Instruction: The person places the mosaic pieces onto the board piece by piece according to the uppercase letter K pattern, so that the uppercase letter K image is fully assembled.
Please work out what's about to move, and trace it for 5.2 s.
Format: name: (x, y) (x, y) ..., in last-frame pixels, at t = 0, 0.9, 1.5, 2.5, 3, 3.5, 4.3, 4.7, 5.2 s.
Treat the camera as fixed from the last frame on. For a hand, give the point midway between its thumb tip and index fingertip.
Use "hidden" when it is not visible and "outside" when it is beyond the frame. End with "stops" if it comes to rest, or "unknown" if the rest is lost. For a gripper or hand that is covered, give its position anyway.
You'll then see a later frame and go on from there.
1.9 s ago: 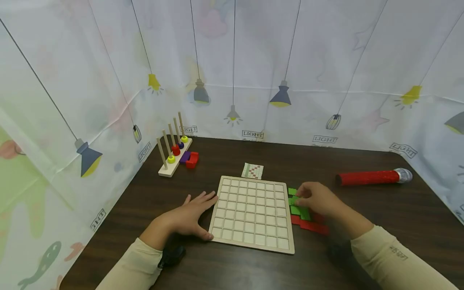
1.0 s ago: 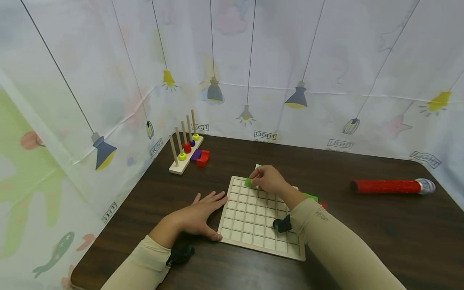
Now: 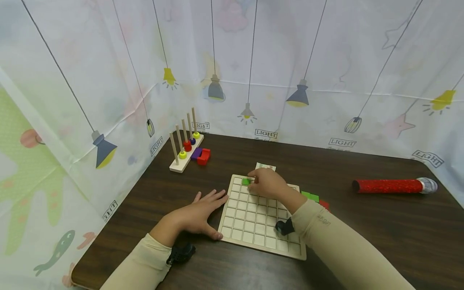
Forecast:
green square mosaic tile: (306, 196) (306, 196) (306, 194) (257, 182) (244, 188) stops
right hand: (256, 180) (309, 186) (312, 193) (267, 180) (254, 186) (253, 189) (267, 187) (287, 189) (309, 202)

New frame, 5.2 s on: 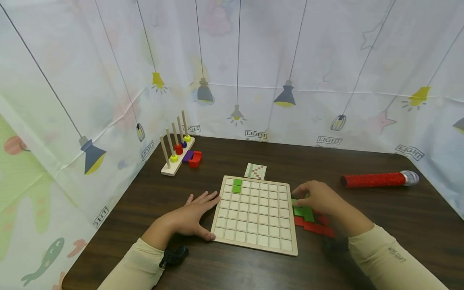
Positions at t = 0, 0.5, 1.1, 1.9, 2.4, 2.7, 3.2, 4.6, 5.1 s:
green square mosaic tile: (294, 202) (297, 203) (281, 190) (235, 196) stops
green square mosaic tile: (304, 196) (304, 196) (304, 196) (304, 196) (304, 196) (304, 196) (304, 196) (304, 196) (294, 187)
right hand: (298, 198) (302, 202) (289, 187) (244, 192) (242, 194) (242, 196) (251, 195) (309, 195) (299, 183)

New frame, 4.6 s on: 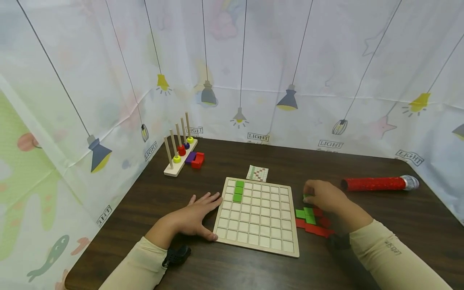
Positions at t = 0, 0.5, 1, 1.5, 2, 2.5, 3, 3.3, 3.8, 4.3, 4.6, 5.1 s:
green square mosaic tile: (306, 198) (296, 189) (262, 194) (236, 203) stops
right hand: (310, 197) (301, 185) (270, 190) (245, 199) (242, 202) (242, 204) (247, 203) (260, 202) (284, 201) (305, 211) (307, 212) (307, 204)

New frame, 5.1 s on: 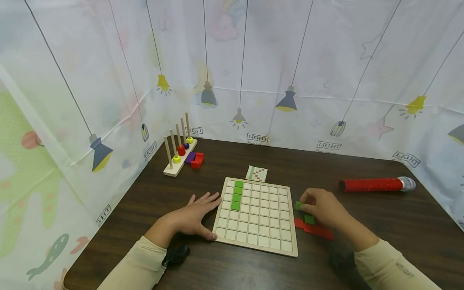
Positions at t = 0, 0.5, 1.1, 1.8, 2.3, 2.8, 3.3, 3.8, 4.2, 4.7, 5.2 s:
green square mosaic tile: (299, 206) (279, 195) (235, 210) (233, 214) stops
green square mosaic tile: (305, 209) (305, 209) (305, 209) (305, 209) (305, 209) (306, 207) (307, 206) (305, 203) (294, 193) (255, 205) (233, 222)
right hand: (306, 204) (288, 193) (246, 207) (242, 214) (244, 216) (275, 209) (312, 205) (312, 202) (301, 192) (264, 202) (242, 217)

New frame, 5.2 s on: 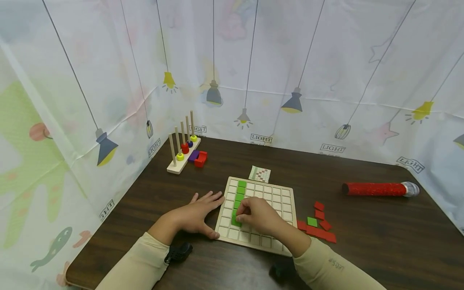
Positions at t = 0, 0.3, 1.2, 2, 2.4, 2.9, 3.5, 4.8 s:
green square mosaic tile: (312, 222) (312, 222) (312, 222) (313, 221) (313, 221) (315, 221) (284, 211) (232, 234)
right hand: (245, 216) (244, 217) (244, 227) (300, 219) (317, 219) (321, 221) (291, 209) (241, 235)

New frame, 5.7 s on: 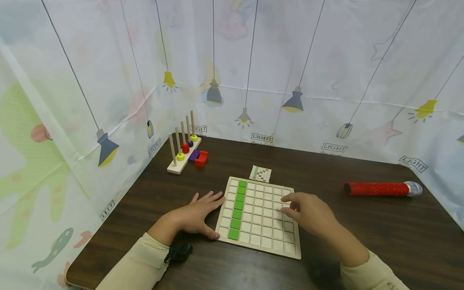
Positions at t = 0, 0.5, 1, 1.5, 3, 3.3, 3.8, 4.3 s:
red square mosaic tile: (321, 206) (321, 206) (321, 204) (310, 192) (277, 190) stops
right hand: (287, 205) (321, 203) (325, 204) (316, 190) (282, 188) (282, 190) (285, 189) (304, 203)

